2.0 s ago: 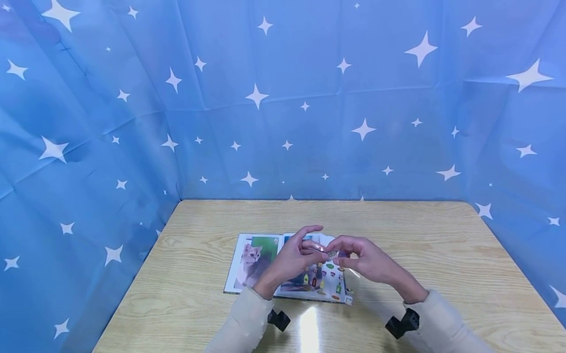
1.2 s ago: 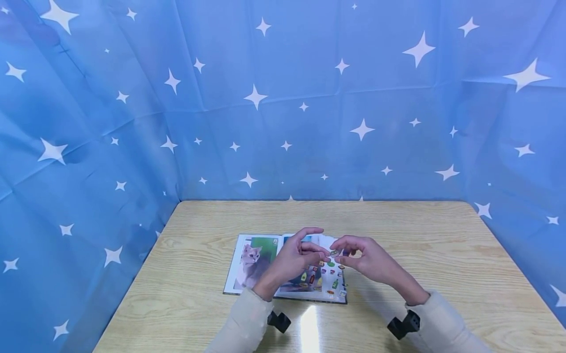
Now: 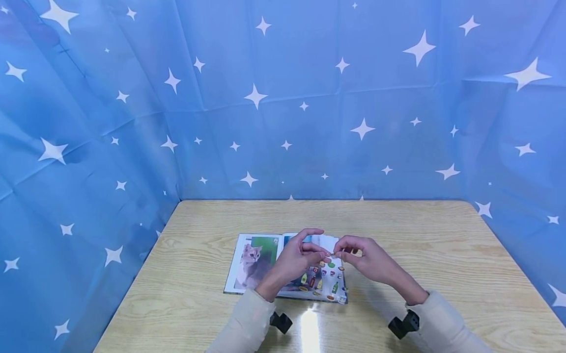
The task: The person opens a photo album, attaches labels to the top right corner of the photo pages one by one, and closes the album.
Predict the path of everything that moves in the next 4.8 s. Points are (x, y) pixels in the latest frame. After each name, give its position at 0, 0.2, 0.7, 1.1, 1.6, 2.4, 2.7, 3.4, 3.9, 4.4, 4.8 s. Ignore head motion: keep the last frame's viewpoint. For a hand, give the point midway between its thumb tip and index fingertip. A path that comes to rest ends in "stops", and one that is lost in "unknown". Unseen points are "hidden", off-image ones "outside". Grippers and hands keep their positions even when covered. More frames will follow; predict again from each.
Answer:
clear sticker sheet: (322, 277) (325, 278) (324, 275) (324, 274) (331, 276) (346, 277) (355, 276) (367, 278) stops
left hand: (331, 242) (332, 243) (329, 242) (328, 241) (335, 242) (344, 244) (349, 245) (357, 251) (356, 251) (355, 245) (350, 244)
right hand: (344, 255) (345, 256) (346, 255) (348, 251) (347, 249) (349, 247) (349, 247) (352, 246) stops

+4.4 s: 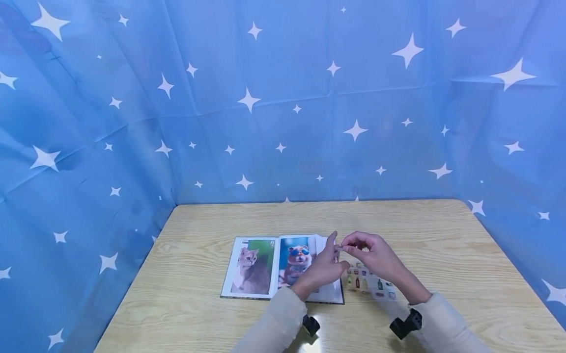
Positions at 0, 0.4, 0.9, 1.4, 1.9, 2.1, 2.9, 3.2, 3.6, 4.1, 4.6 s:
small sticker label: (339, 246) (338, 247) (337, 247) (334, 245) (331, 245) (329, 244) (318, 241) (313, 242) stops
left hand: (351, 246) (345, 245) (328, 248) (317, 257) (321, 270) (322, 274) unknown
right hand: (351, 248) (349, 248) (347, 247) (343, 246) (340, 245) (339, 245) (327, 242) (323, 242) (320, 240) stops

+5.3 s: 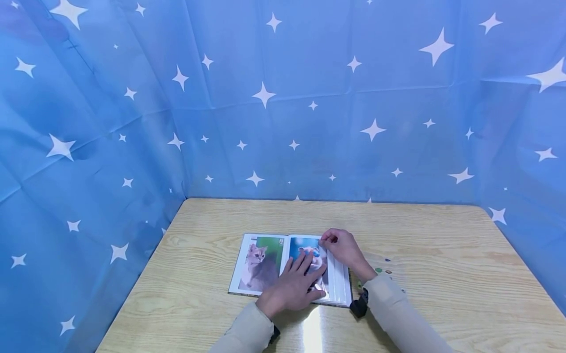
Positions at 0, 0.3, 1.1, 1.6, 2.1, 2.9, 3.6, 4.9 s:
right hand: (328, 242) (329, 242) (329, 240) (332, 239) (335, 239) (338, 247) (339, 253) (339, 254)

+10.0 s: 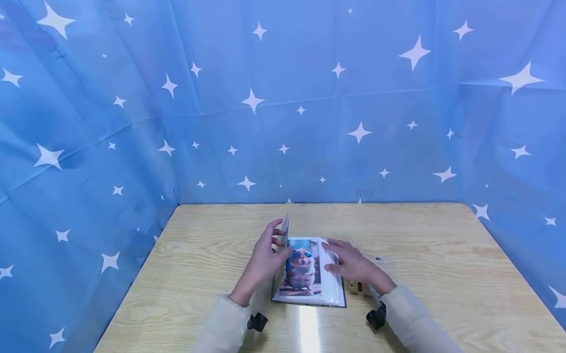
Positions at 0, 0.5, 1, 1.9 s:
left hand: (294, 233) (312, 239) (324, 247) (322, 263)

